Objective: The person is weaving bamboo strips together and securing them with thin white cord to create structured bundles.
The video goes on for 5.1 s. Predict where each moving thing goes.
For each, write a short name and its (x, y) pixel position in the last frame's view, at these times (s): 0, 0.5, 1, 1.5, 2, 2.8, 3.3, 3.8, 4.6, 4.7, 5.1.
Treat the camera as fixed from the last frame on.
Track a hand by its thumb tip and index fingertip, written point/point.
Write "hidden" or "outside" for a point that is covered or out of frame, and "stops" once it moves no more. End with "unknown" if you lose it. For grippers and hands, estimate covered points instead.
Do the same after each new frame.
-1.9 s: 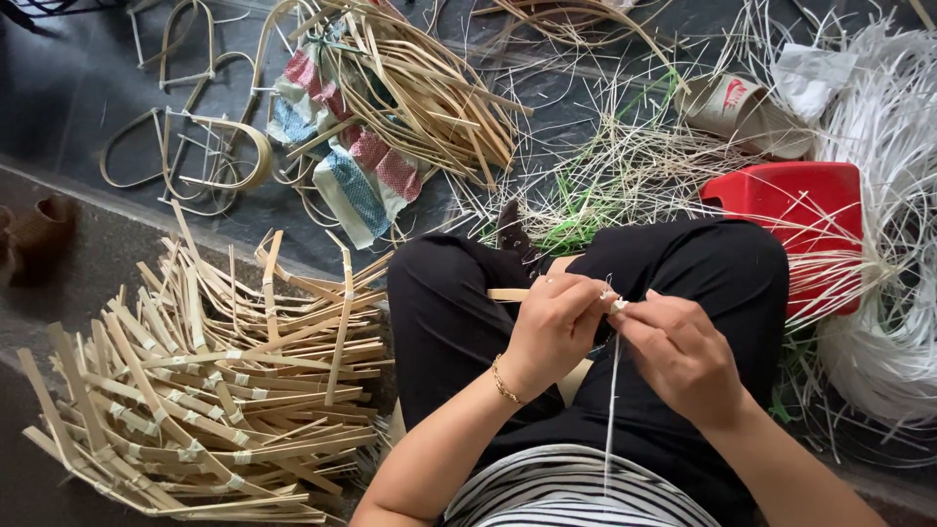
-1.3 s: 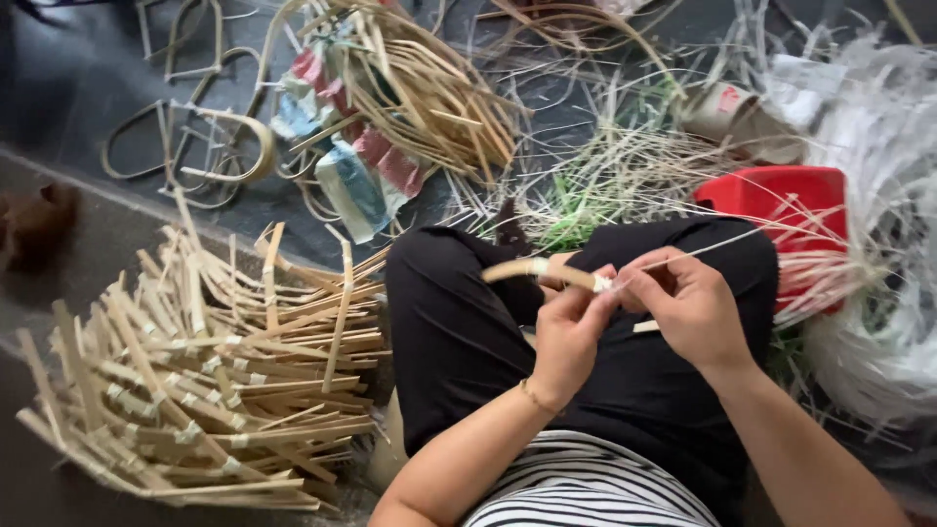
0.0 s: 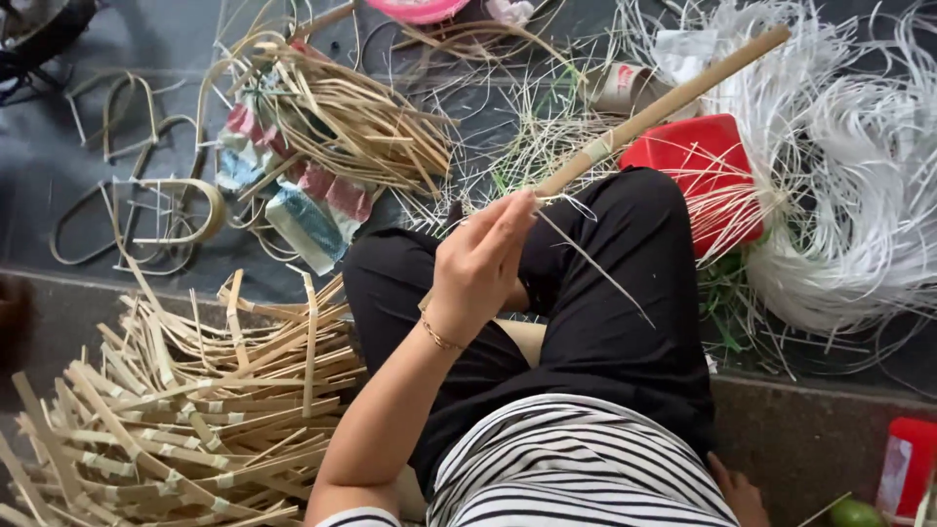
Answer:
flat bamboo strip with cord bindings: (548, 189) (566, 198) (586, 229) (523, 197) (562, 268) (549, 263) (544, 268) (540, 270) (548, 280) stops
green-handled scissors: hidden (738, 484) (699, 410) hidden hidden hidden hidden hidden hidden hidden hidden
thin white cord: (586, 256) (590, 302) (584, 313) (518, 204) (555, 255) (555, 253) (552, 256) (544, 275) (546, 286) stops
left hand: (528, 220)/(530, 193) (530, 229)/(536, 200) (544, 254)/(560, 227) (511, 211)/(520, 198) (550, 284)/(561, 268) (534, 278)/(542, 259) (534, 279)/(540, 267) (539, 279)/(540, 274) (542, 297)/(545, 290) stops
right hand: (706, 485)/(713, 466) (733, 471)/(736, 452) (733, 444)/(682, 393) (739, 445)/(764, 419) (550, 239)/(545, 227) (575, 279)/(567, 277) (572, 278)/(562, 266) (552, 287)/(550, 277) (557, 303)/(546, 293) (556, 300)/(548, 291) (567, 289)/(554, 260)

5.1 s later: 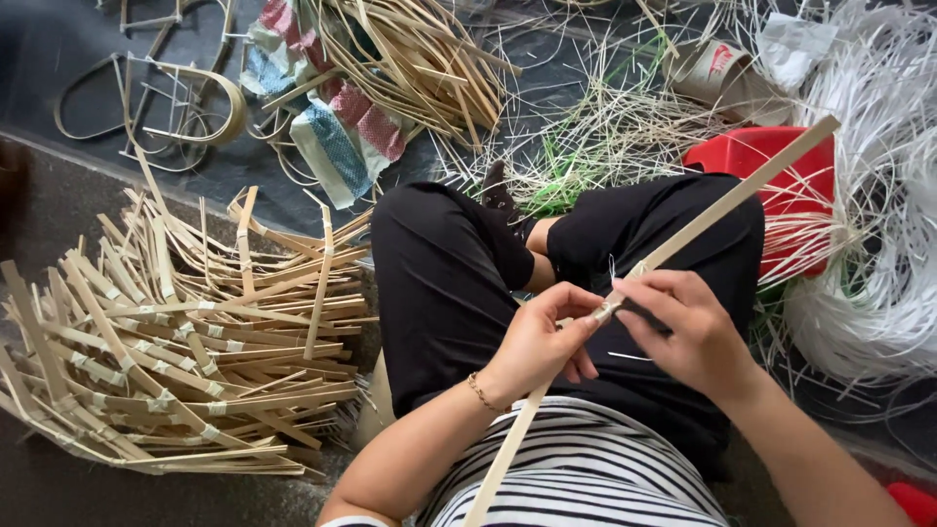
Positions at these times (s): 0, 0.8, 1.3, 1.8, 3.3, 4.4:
flat bamboo strip with cord bindings: (611, 303) (616, 314) (612, 298) (603, 281) (602, 292) (610, 291)
thin white cord: (605, 309) (607, 321) (602, 308) (606, 280) (600, 303) (606, 294)
left hand: (598, 318)/(603, 312) (605, 325)/(611, 321) (598, 310)/(602, 303) (594, 296)/(607, 282) (593, 308)/(600, 297) (600, 296)/(609, 298)
right hand: (627, 317)/(623, 285) (654, 299)/(605, 275) (671, 284)/(646, 262) (619, 296)/(611, 284) (612, 313)/(610, 300) (665, 502)/(687, 459)

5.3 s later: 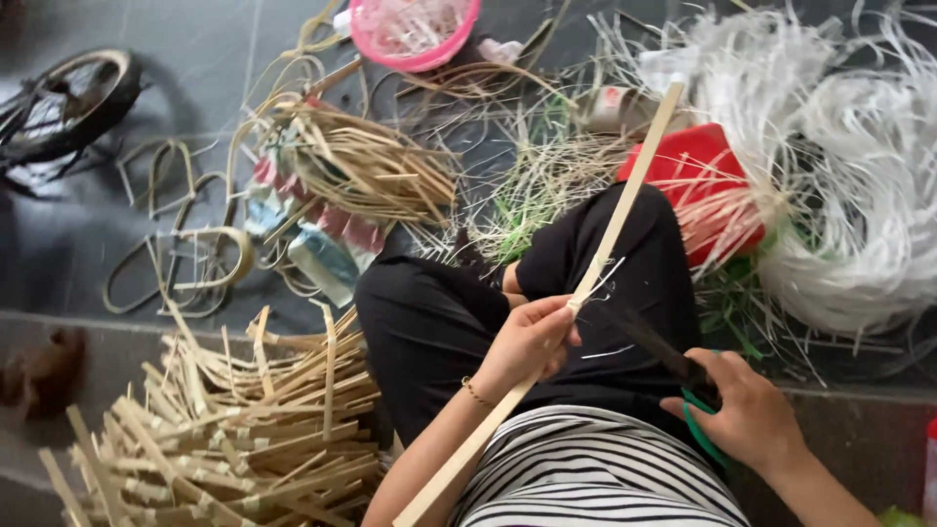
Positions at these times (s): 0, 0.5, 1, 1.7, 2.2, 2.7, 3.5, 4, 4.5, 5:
flat bamboo strip with cord bindings: (581, 296) (574, 287) (559, 273) (540, 213) (549, 225) (536, 258) (627, 238) (631, 170) (484, 272) (471, 259)
green-handled scissors: (685, 375) (681, 364) (689, 310) (654, 261) (658, 272) hidden hidden hidden hidden hidden
thin white cord: (577, 303) (570, 293) (556, 279) (547, 254) (540, 233) (517, 284) (609, 223) (650, 196) (538, 280) hidden
left hand: (565, 310)/(584, 302) (560, 298)/(581, 292) (547, 284)/(570, 275) (527, 243)/(517, 224) (545, 253)/(503, 200) (500, 291)/(475, 226) (415, 304)/(430, 273) (442, 315)/(457, 306) (409, 254)/(392, 236) (424, 281)/(437, 288)
right hand: (660, 402)/(691, 351) (661, 383)/(689, 345) (661, 330)/(699, 293) (643, 307)/(683, 244) (644, 318)/(681, 265) unknown

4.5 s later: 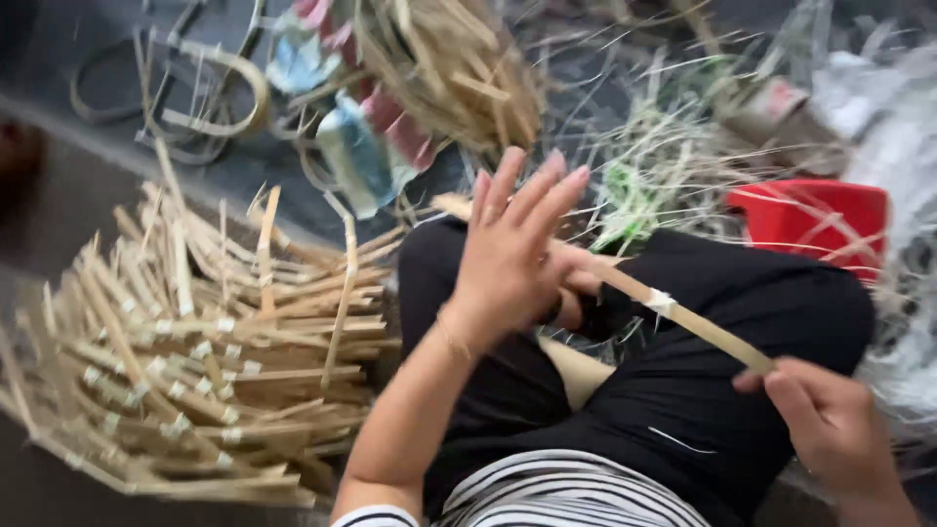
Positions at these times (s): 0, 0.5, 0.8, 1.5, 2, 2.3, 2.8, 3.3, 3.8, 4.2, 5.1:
flat bamboo strip with cord bindings: (622, 283) (599, 251) (652, 312) (598, 302) (626, 276) (626, 276) (626, 276) (626, 276) (629, 316) (650, 323) (647, 330)
thin white cord: hidden hidden hidden hidden (761, 327) outside (833, 298) (743, 293) (697, 460) (784, 429) (645, 421)
left hand: (580, 252)/(569, 221) (533, 252)/(543, 267) (614, 301)/(622, 268) (553, 278)/(547, 258) (577, 288)/(577, 277) (910, 402)/outside (617, 334)/(619, 336) (645, 341)/(631, 345) (632, 330)/(631, 313) (636, 331)/(648, 312) (645, 336)/(651, 316)
right hand: (779, 372)/(759, 385) (682, 270)/(679, 289) (688, 327)/(688, 309) (758, 320)/(757, 322) (793, 324)/(790, 324) outside/(935, 347) outside (672, 349)/(658, 337) (645, 360)/(651, 361) (669, 345)/(680, 334) (664, 372)/(664, 370)

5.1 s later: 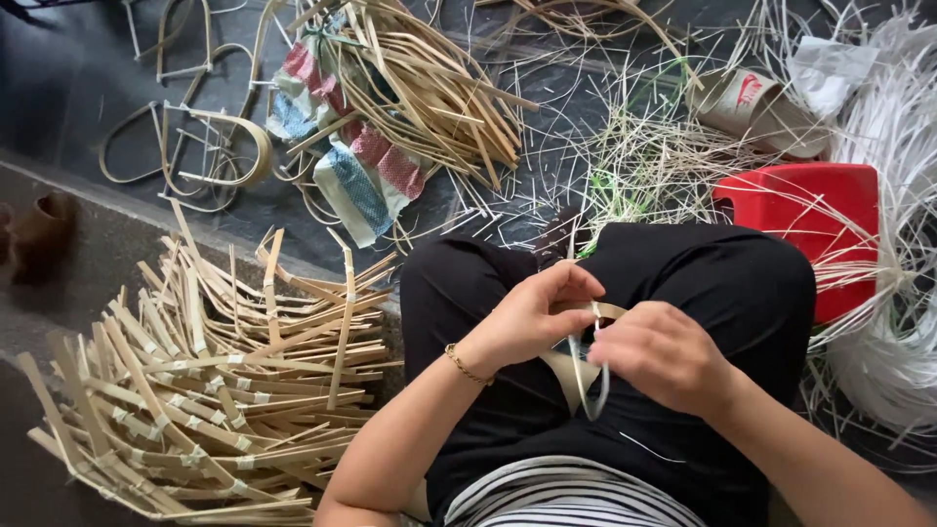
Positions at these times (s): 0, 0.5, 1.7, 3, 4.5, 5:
flat bamboo strip with cord bindings: (597, 310) (593, 324) (588, 308) (593, 316) (486, 272) (506, 317)
thin white cord: (593, 395) (623, 250) (572, 317) (608, 271) hidden (685, 220)
left hand: (591, 316)/(596, 296) (584, 336)/(593, 315) (583, 317)/(591, 299) (594, 332)/(606, 303) (493, 213)/(510, 220) (499, 257)/(526, 266)
right hand: (601, 347)/(596, 344) (658, 184)/(658, 195) (607, 338)/(597, 337) (597, 281)/(599, 301) (707, 190)/(696, 179) (691, 241)/(681, 234)

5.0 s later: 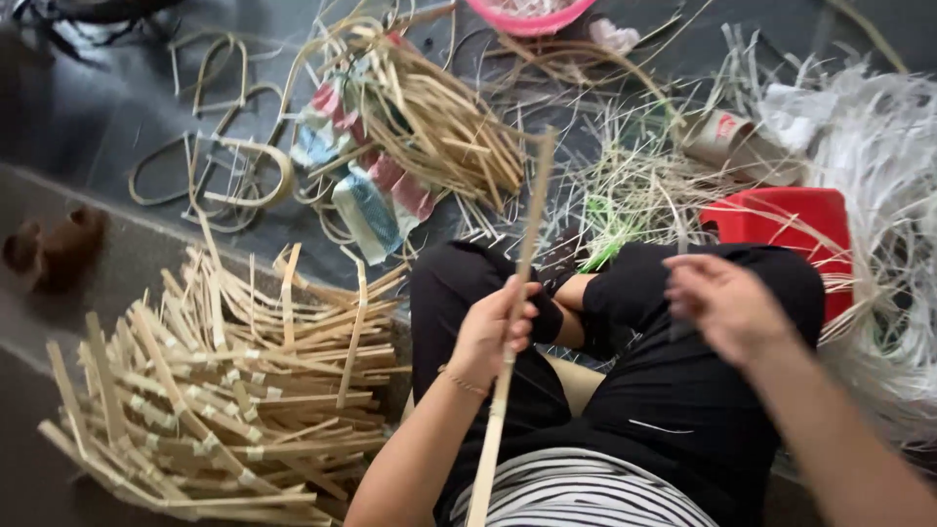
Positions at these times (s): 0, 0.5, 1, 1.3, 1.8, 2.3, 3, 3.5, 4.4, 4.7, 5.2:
flat bamboo strip with cord bindings: (511, 337) (535, 335) (536, 338) (537, 339) (538, 339) (540, 336) (536, 336) (546, 334) (574, 347) (573, 347) (589, 361)
thin white cord: (682, 249) (636, 257) (618, 254) (625, 251) (591, 269) (589, 266) (559, 372) (561, 401) (664, 415) (660, 431) (696, 435)
left hand: (507, 278)/(531, 288) (533, 282)/(558, 299) (539, 283)/(564, 299) (538, 282)/(566, 299) (536, 280)/(559, 303) (537, 283)/(565, 304) (526, 272)/(564, 295) (556, 283)/(572, 290) (606, 318)/(614, 302) (603, 318)/(612, 295) (626, 342)/(636, 313)
right hand: (688, 268)/(679, 262) (613, 262)/(620, 255) (599, 262)/(603, 255) (605, 258)/(612, 251) (569, 285)/(574, 275) (563, 283)/(556, 291) (567, 351)/(563, 341) (577, 340)/(560, 327) outside/(764, 522) (763, 525)/(775, 508) (715, 478)/(699, 432)

